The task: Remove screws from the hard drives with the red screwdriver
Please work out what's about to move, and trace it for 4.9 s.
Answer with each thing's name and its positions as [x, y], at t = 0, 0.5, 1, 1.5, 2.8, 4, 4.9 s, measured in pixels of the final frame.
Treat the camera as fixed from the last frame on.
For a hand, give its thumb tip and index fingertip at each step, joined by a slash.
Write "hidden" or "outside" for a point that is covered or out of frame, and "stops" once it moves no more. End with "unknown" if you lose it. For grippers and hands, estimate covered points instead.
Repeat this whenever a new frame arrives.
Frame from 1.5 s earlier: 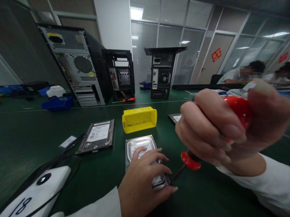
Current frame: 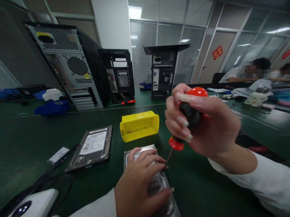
red and black screwdriver: [185, 123] [175, 119] [167, 124] [170, 121] [179, 124] [178, 138] [172, 137]
silver hard drive with white label: [147, 183] [142, 167] [141, 170] [140, 172] [143, 193] outside outside
left hand: [173, 192]/[170, 170] [171, 191]/[169, 168] [170, 190]/[169, 169] [171, 192]/[169, 171] [170, 186]/[169, 171] [170, 189]/[171, 175] [170, 189]/[171, 175]
right hand: [186, 93]/[186, 102] [179, 91]/[178, 103] [193, 81]/[159, 106] [187, 87]/[163, 99] [203, 85]/[178, 98] [187, 98]/[157, 101] [168, 124]/[153, 97]

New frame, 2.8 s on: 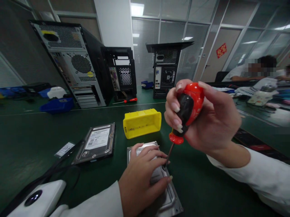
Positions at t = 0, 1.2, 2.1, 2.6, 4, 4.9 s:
red and black screwdriver: [184, 118] [184, 128] [178, 128] [182, 124] [164, 126] [176, 120]
right hand: [208, 79]/[183, 93] [194, 90]/[164, 94] [174, 116]/[159, 91] [178, 105]/[165, 86] [164, 119]/[148, 89] [171, 94]/[170, 92]

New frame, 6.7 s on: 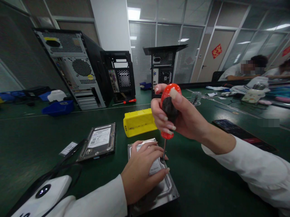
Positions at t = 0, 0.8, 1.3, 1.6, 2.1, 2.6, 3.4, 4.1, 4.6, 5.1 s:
red and black screwdriver: [169, 116] [162, 118] [166, 115] [166, 116] [165, 118] [164, 116] [173, 115] [167, 115] [168, 115] [163, 116]
right hand: [172, 87]/[158, 94] [169, 84]/[147, 97] [174, 80]/[148, 91] [167, 95]/[157, 99] [172, 87]/[159, 102] [170, 86]/[155, 98] [169, 90]/[167, 100] [166, 94]/[159, 98] [168, 95]/[159, 99] [160, 104]/[154, 98]

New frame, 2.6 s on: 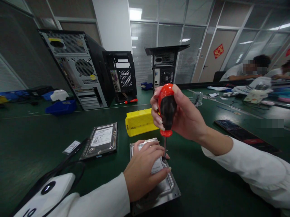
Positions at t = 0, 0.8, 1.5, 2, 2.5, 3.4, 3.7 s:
red and black screwdriver: [167, 115] [177, 114] [171, 115] [171, 115] [167, 115] [168, 116] [170, 115]
left hand: [171, 171]/[171, 162] [170, 171]/[171, 162] [170, 170]/[170, 161] [170, 171]/[168, 161] [171, 171]/[171, 161] [171, 171]/[171, 160] [173, 150]/[173, 147]
right hand: [173, 86]/[159, 98] [173, 90]/[170, 99] [169, 94]/[162, 98] [172, 95]/[163, 99] [164, 104]/[157, 98] [175, 87]/[159, 95] [170, 89]/[163, 96]

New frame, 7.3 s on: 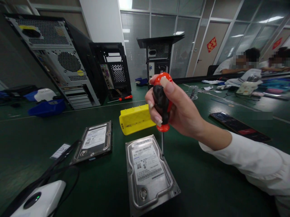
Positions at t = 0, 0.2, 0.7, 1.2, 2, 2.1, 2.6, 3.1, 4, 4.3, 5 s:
red and black screwdriver: [163, 108] [163, 108] [164, 107] [171, 108] [162, 109] [160, 110] [162, 109] [166, 109] [172, 109] [166, 109] [161, 110]
right hand: [163, 80]/[156, 88] [163, 81]/[155, 87] [172, 73]/[148, 83] [161, 85]/[162, 85] [167, 76]/[144, 84] [163, 79]/[142, 84] [167, 74]/[141, 83] [173, 70]/[149, 90] [163, 84]/[163, 100] [173, 69]/[149, 87] [163, 78]/[147, 88]

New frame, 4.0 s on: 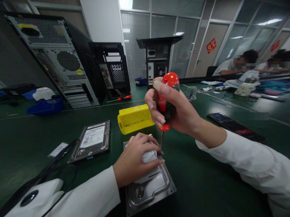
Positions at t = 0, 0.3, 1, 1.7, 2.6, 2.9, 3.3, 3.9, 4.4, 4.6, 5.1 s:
red and black screwdriver: [167, 108] [161, 108] [156, 109] [159, 108] [163, 109] [161, 108] [164, 109] [161, 107] [160, 107] [157, 107] [157, 108]
right hand: [158, 84]/[158, 99] [168, 70]/[144, 87] [158, 78]/[143, 88] [151, 96]/[143, 94] [160, 84]/[153, 92] [167, 70]/[145, 87] [170, 71]/[152, 87] [152, 87]/[152, 85] [156, 80]/[151, 80] [162, 73]/[141, 78] [161, 74]/[139, 81]

